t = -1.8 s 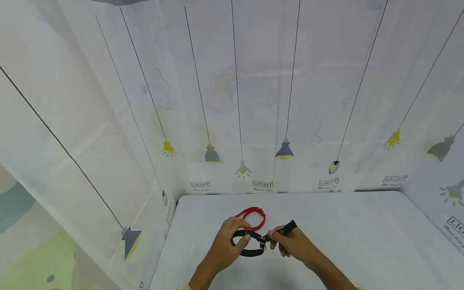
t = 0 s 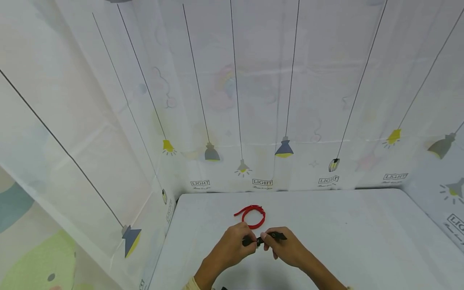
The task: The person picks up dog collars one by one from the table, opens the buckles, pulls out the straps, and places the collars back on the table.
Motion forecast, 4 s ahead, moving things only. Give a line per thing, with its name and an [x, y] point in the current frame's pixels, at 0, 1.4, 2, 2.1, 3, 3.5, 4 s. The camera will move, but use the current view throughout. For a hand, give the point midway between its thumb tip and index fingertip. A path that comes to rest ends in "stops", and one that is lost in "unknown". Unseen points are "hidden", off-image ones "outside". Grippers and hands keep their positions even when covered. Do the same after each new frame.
black dog collar: [259, 240] [255, 242] [255, 243] [255, 243] [248, 246] stops
right hand: [265, 237] [266, 236] [266, 236] [266, 236] [259, 244] stops

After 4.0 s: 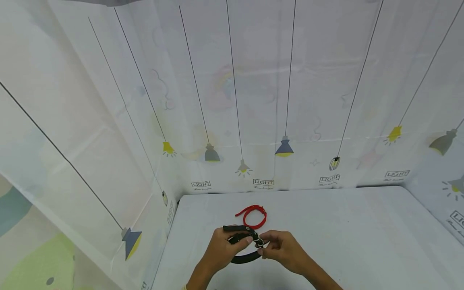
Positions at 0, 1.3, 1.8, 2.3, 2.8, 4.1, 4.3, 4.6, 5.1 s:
black dog collar: [247, 246] [246, 259] [246, 263] [246, 263] [246, 262] [253, 253] [257, 252] [258, 253] [262, 248]
left hand: [258, 234] [249, 228] [251, 230] [247, 226] [246, 227] [241, 227] [238, 230] [233, 233] [227, 233]
right hand: [263, 244] [267, 245] [264, 239] [269, 242] [270, 241] [285, 236] [291, 233] [297, 233] [308, 235]

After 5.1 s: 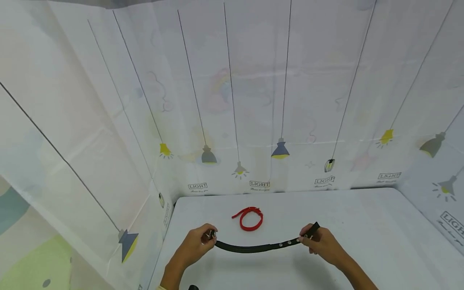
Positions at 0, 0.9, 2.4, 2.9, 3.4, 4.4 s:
black dog collar: [258, 249] [265, 256] [275, 259] stops
left hand: [223, 234] [223, 247] [230, 252] [227, 241] [231, 238] [237, 234]
right hand: [303, 235] [317, 241] [331, 251] [325, 227] [280, 214] [267, 212]

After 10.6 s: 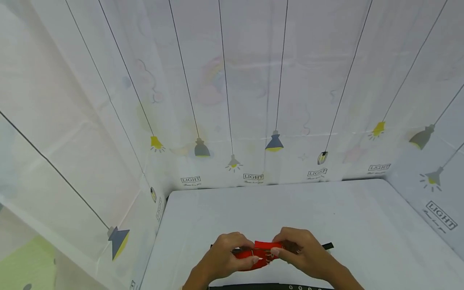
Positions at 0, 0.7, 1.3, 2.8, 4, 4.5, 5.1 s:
red dog collar: [262, 253] [263, 249] [264, 246] [264, 244] [262, 239] [260, 240] [256, 240]
left hand: [262, 251] [262, 246] [260, 241] [264, 244] [262, 242] stops
right hand: [277, 247] [277, 238] [277, 242] [270, 242] [273, 234] [271, 235] [265, 236]

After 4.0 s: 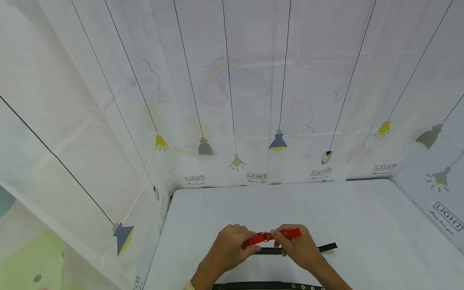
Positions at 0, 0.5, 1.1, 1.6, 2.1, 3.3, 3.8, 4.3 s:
red dog collar: [265, 237] [263, 238] [258, 239] [255, 238] [255, 240] stops
right hand: [275, 232] [274, 233] [268, 234] [264, 241] [266, 244] [269, 242] stops

